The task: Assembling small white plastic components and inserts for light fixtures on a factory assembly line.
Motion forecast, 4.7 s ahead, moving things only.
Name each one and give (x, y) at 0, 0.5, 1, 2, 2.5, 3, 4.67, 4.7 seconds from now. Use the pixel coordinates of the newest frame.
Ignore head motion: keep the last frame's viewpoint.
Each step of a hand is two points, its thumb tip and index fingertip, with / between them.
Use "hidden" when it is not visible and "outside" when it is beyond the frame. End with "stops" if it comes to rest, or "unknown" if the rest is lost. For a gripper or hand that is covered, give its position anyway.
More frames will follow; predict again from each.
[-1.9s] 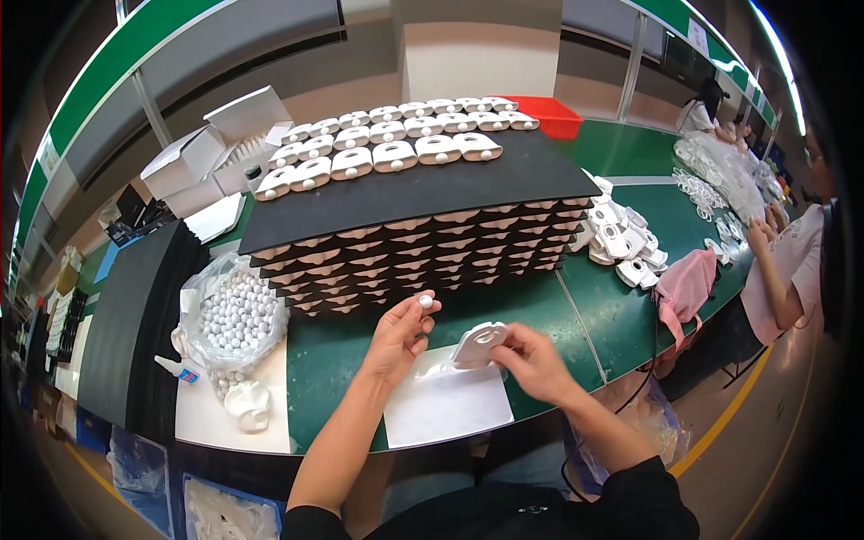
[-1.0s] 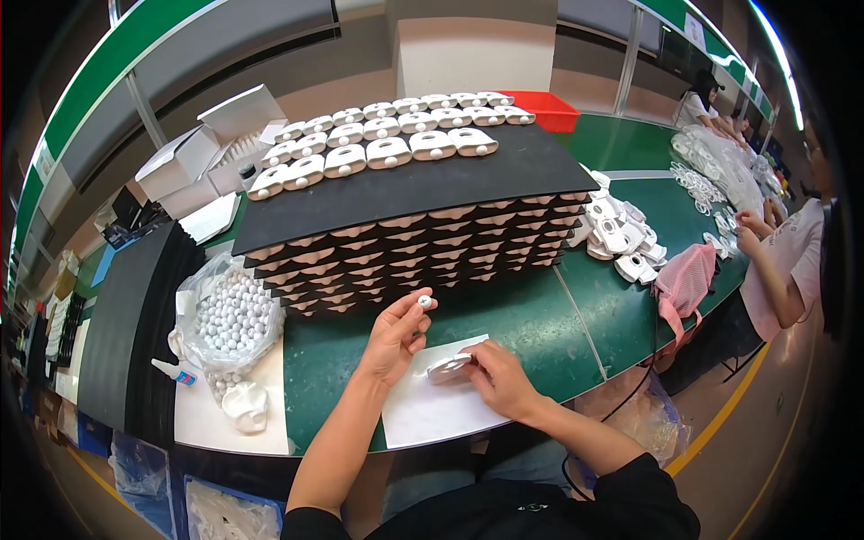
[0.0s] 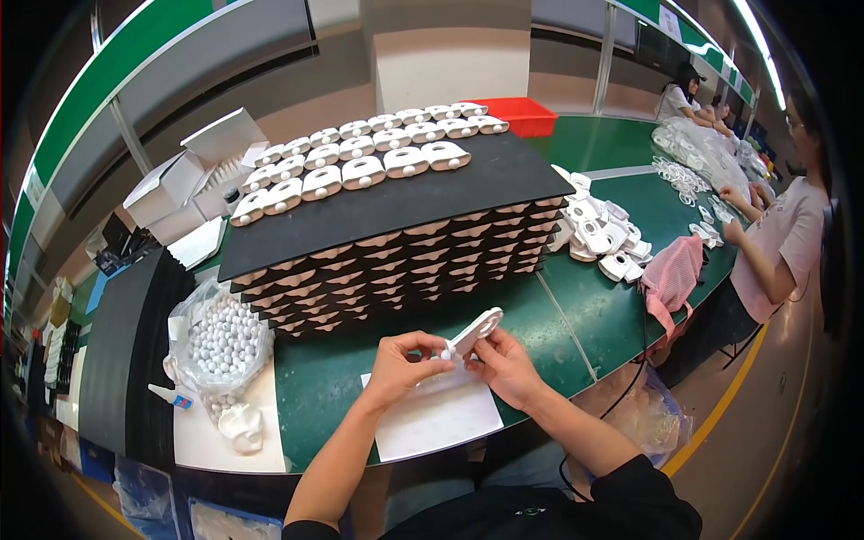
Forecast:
white plastic housing: (474, 332) (469, 277) (480, 147) stops
left hand: (450, 370)/(445, 356) (446, 370)/(438, 330) (393, 314)/(412, 317) (384, 314)/(396, 313) (380, 314)/(394, 315) (379, 312)/(393, 314) (338, 313)/(356, 311) (339, 313)/(357, 311)
right hand: (480, 339)/(470, 332) (495, 269)/(488, 253) (489, 136)/(492, 142) outside (578, 312)/(589, 282) (572, 293)/(594, 269) (590, 287)/(593, 275) (588, 285)/(592, 273)

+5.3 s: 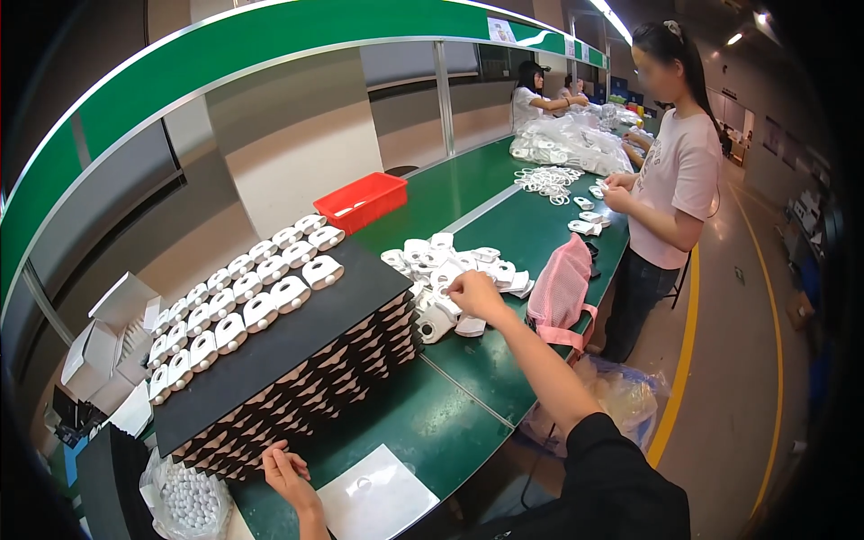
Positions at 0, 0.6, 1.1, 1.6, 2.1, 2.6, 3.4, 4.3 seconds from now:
white plastic housing: hidden (443, 329) (465, 341) stops
right hand: (453, 294)/(452, 292) (454, 329)/(450, 313) (498, 256)/(518, 249) (491, 264)/(508, 266) (469, 255)/(477, 249) (447, 388)/(448, 377) (450, 391)/(446, 366) (448, 394)/(441, 369)

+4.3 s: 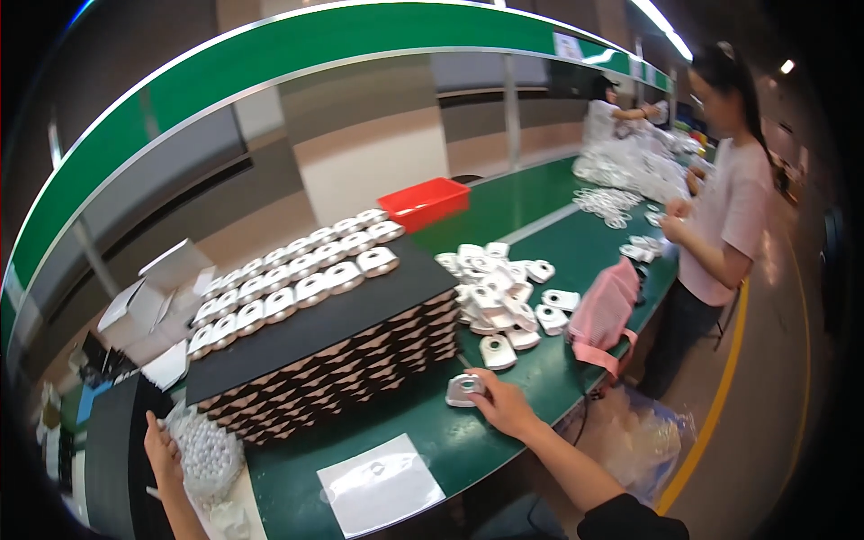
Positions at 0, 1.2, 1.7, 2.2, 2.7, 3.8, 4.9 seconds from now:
white plastic housing: (464, 390) (394, 452) (398, 456) (406, 442) (423, 413) (384, 391) (403, 250)
small white ball: hidden (346, 413) (342, 411) (351, 417) (386, 429) hidden hidden
left hand: (148, 414)/(162, 434) (341, 418)/(346, 406) (338, 417)/(345, 405) (350, 426)/(349, 407) (389, 437)/(383, 424) (391, 447)/(378, 424) (348, 422)/(348, 407)
right hand: (475, 397)/(473, 372) (401, 455)/(397, 448) (403, 457)/(401, 451) (405, 444)/(401, 439) (423, 416)/(412, 412) (397, 390)/(390, 383) (489, 297)/(491, 294)

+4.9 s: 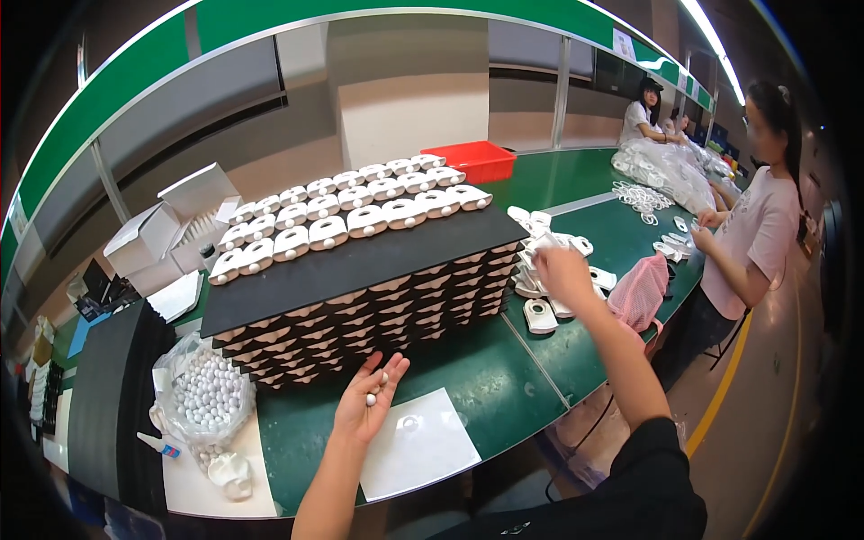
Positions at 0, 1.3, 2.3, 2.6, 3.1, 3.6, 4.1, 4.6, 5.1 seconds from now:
white plastic housing: hidden (416, 414) (454, 380) (458, 371) (455, 370) (434, 375) (435, 363) (436, 375) (434, 376)
small white ball: (382, 378) (380, 359) (400, 370) (420, 381) (426, 388) hidden hidden hidden hidden
left hand: (381, 372)/(381, 356) (372, 363)/(385, 356) (396, 375)/(399, 367) (420, 388)/(422, 373) (426, 399)/(423, 382) (429, 416)/(408, 406) (424, 405)/(406, 373) (437, 414)/(429, 393) (433, 415)/(434, 399)
right hand: (540, 263)/(541, 261) (431, 416)/(427, 408) (453, 384)/(444, 379) (461, 376)/(451, 370) (461, 377)/(450, 369) (443, 384)/(433, 376) (451, 369)/(440, 362) (446, 378)/(442, 355) (444, 380)/(440, 358)

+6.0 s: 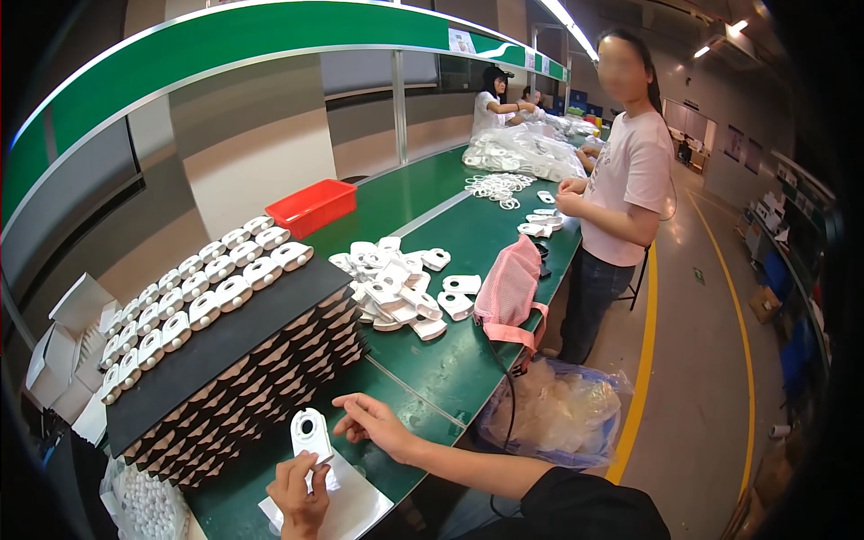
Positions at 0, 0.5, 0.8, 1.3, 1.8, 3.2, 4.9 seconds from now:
white plastic housing: (311, 436) (256, 442) (113, 435) (120, 423) stops
white plastic housing: hidden hidden hidden hidden hidden (325, 468) (330, 437)
small white ball: hidden hidden hidden hidden (255, 482) (262, 443) (308, 458)
left hand: (322, 468)/(313, 460) (280, 480)/(265, 473) (127, 463)/(114, 451) (135, 448)/(117, 429) (248, 459)/(258, 453) (264, 447)/(265, 441) (307, 462)/(307, 456)
right hand: (348, 404)/(335, 405) (345, 416)/(337, 413) (344, 423)/(336, 418) (350, 427)/(342, 420) (356, 426)/(349, 413) (341, 468)/(335, 463) (337, 439)/(328, 436)

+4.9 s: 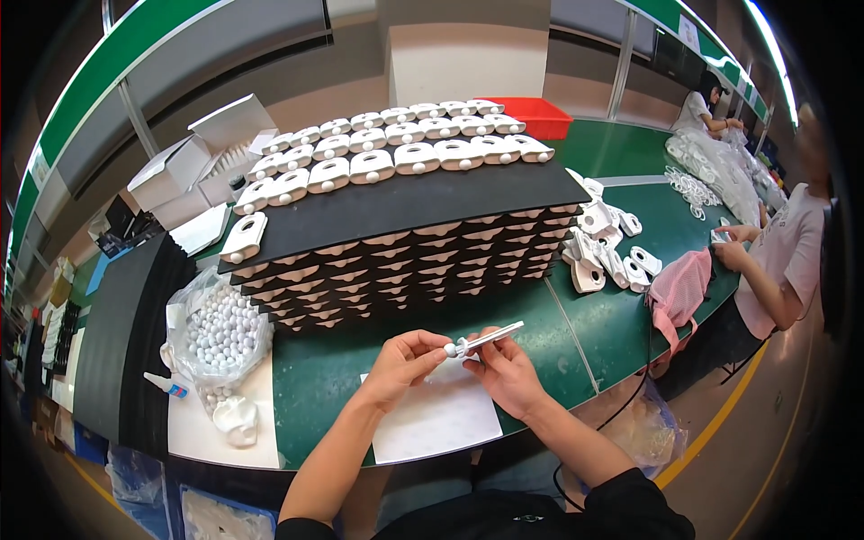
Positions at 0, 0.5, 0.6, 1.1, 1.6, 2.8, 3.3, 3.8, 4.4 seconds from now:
white plastic housing: (489, 339) (476, 334) (473, 328) (316, 221) (281, 226) stops
white plastic housing: hidden hidden hidden hidden hidden (566, 325) (566, 351) (453, 369) (446, 374)
left hand: (447, 353)/(450, 347) (460, 370)/(451, 357) (454, 369)/(446, 353) (385, 306)/(402, 308) (390, 332)/(388, 312) (404, 325)/(408, 308) (414, 330)/(417, 315) (407, 323)/(414, 310) (409, 322)/(417, 307)
right hand: (489, 343)/(480, 336) (482, 343)/(474, 339) (478, 340)/(470, 334) (338, 220)/(341, 189) (291, 214)/(304, 200) (571, 336)/(576, 328) (569, 357)/(576, 327) (471, 373)/(468, 366) (464, 374)/(462, 366)

